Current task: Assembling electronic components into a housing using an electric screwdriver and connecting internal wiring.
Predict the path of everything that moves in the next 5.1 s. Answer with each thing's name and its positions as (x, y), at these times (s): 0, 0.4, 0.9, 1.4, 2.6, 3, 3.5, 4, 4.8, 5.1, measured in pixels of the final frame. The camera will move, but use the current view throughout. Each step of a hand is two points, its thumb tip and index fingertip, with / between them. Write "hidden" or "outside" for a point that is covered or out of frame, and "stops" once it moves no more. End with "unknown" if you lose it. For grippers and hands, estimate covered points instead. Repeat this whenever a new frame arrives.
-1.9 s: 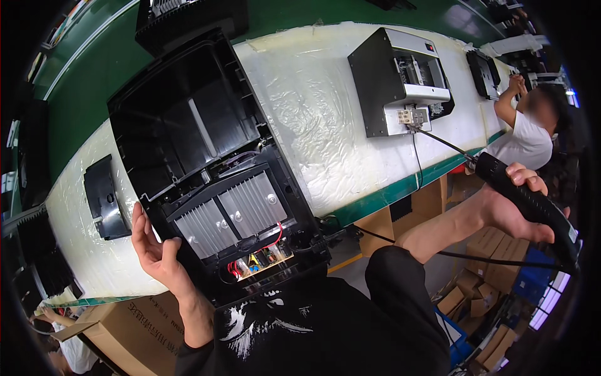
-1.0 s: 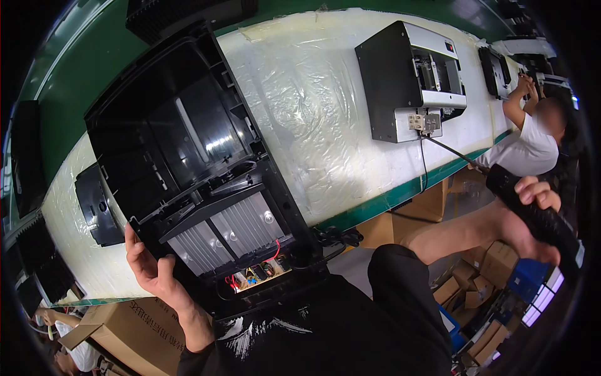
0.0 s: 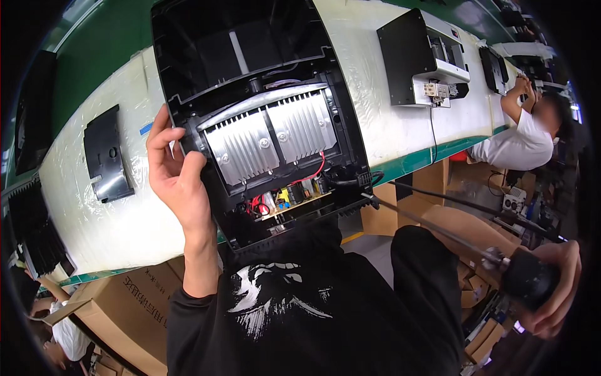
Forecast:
black plastic housing with heat sinks: (261, 108) (258, 109) (259, 111) (260, 115) (260, 106) (260, 106) (258, 107) (266, 114) (244, 114) (236, 112)
black corded electric screwdriver: (498, 131) (457, 262) (442, 251) (438, 232) (523, 166) (518, 93) (547, 129) (442, 331) (308, 309) (265, 320)
left hand: (195, 155)/(181, 130) (199, 152)/(187, 128) (198, 154)/(187, 132) (200, 156)/(188, 133) (193, 163)/(181, 141) (192, 161)/(181, 137) (206, 154)/(203, 131) (214, 140)/(216, 119) (213, 143)/(213, 121) (213, 143)/(210, 122)

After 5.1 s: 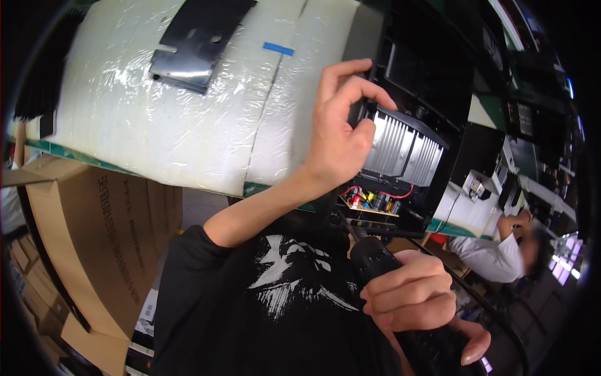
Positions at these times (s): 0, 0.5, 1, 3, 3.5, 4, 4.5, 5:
black plastic housing with heat sinks: (408, 122) (406, 113) (402, 131) (393, 142) (399, 141) (395, 140) (396, 139) (401, 144)
black corded electric screwdriver: (399, 296) (405, 295) (492, 310) hidden (523, 210) (508, 202) (504, 199) (513, 208)
left hand: (361, 121)/(382, 108) (361, 120)/(382, 107) (328, 128)/(366, 104) (325, 141)/(332, 141) (330, 145)/(340, 143) stops
right hand: (435, 348)/(427, 328) (454, 337)/(378, 302) outside/(523, 342) unknown

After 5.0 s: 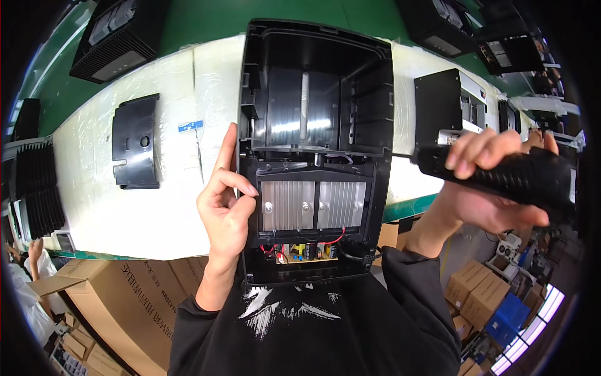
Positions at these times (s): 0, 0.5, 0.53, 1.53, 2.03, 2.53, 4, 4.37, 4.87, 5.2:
black plastic housing with heat sinks: (315, 158) (307, 160) (309, 161) (310, 157) (323, 168) (333, 180) (329, 190) (329, 188) (325, 188) (320, 155)
black corded electric screwdriver: (479, 167) (531, 236) (528, 236) (512, 145) (519, 145) (535, 145) (444, 109) (443, 96) (519, 195) (529, 220)
left hand: (247, 196)/(247, 195) (242, 196)/(240, 195) (242, 196)/(240, 194) (242, 220)/(230, 154) (254, 125)/(323, 95) (285, 120)/(339, 107) (280, 129)/(339, 109) (277, 125)/(333, 106) (229, 221)/(186, 155) (200, 121)/(222, 46)
right hand: (538, 259)/(551, 137) (538, 304)/(563, 256) (537, 299)/(560, 251) (542, 137)/(530, 118) unknown

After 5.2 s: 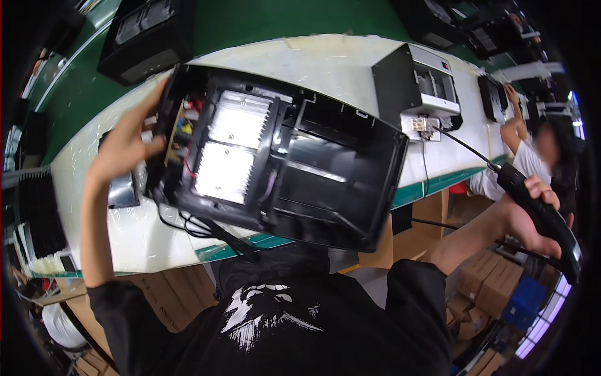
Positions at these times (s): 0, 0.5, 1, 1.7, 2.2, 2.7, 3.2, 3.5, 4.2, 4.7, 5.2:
black plastic housing with heat sinks: (277, 160) (282, 127) (281, 132) (301, 119) (275, 131) (260, 152) (255, 152) stops
black corded electric screwdriver: (524, 196) (507, 189) (509, 152) (485, 77) (505, 153) (495, 279) (429, 255) (421, 255) (419, 256) (426, 252) (520, 234)
left hand: (158, 142)/(169, 75) (193, 51)/(233, 8) (219, 221)/(203, 192) (327, 186)/(267, 167) (241, 198)/(200, 153) (207, 196)/(180, 152) (204, 196)/(178, 152) (204, 196)/(178, 151) (203, 198)/(177, 152) (208, 199)/(180, 152) (207, 206)/(178, 155)
right hand: (545, 271)/(563, 207) (533, 248)/(535, 177) (556, 195)/(523, 133) (515, 55)/(497, 53) unknown

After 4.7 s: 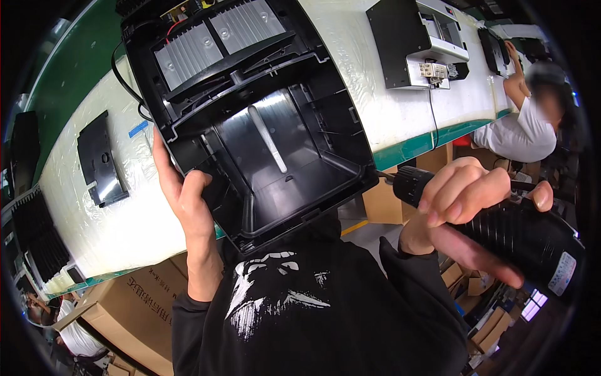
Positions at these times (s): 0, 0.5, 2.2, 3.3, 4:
black plastic housing with heat sinks: (246, 111) (245, 110) (277, 86) stops
black corded electric screwdriver: (465, 211) (540, 195) hidden (384, 284) (412, 270)
left hand: (198, 173)/(160, 128) (198, 181)/(158, 132) (238, 158)/(186, 113) (240, 152)/(186, 113) (240, 146)/(188, 109)
right hand: (502, 307)/(548, 184) (554, 286)/(573, 223) unknown

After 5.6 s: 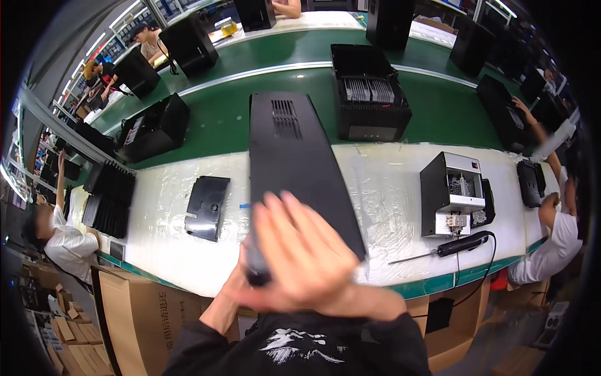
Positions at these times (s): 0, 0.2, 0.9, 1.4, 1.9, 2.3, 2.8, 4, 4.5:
black plastic housing with heat sinks: (299, 179) (260, 139) (262, 70) (289, 75) (289, 75) (289, 75) hidden hidden hidden
left hand: (266, 242)/(272, 214) (249, 155)/(262, 135) (251, 66)/(273, 84) (488, 159)/(500, 145) (460, 290)/(473, 284) (489, 266)/(509, 253) (496, 265)/(510, 264) (499, 222)/(506, 214) (465, 33)/(472, 35)
right hand: (249, 272)/(273, 214) (201, 272)/(190, 234) (326, 264)/(328, 253) (312, 262)/(318, 252) (386, 304)/(393, 298) (434, 326)/(437, 329) (399, 334)/(413, 325) (393, 329)/(406, 320) (394, 325)/(408, 318)

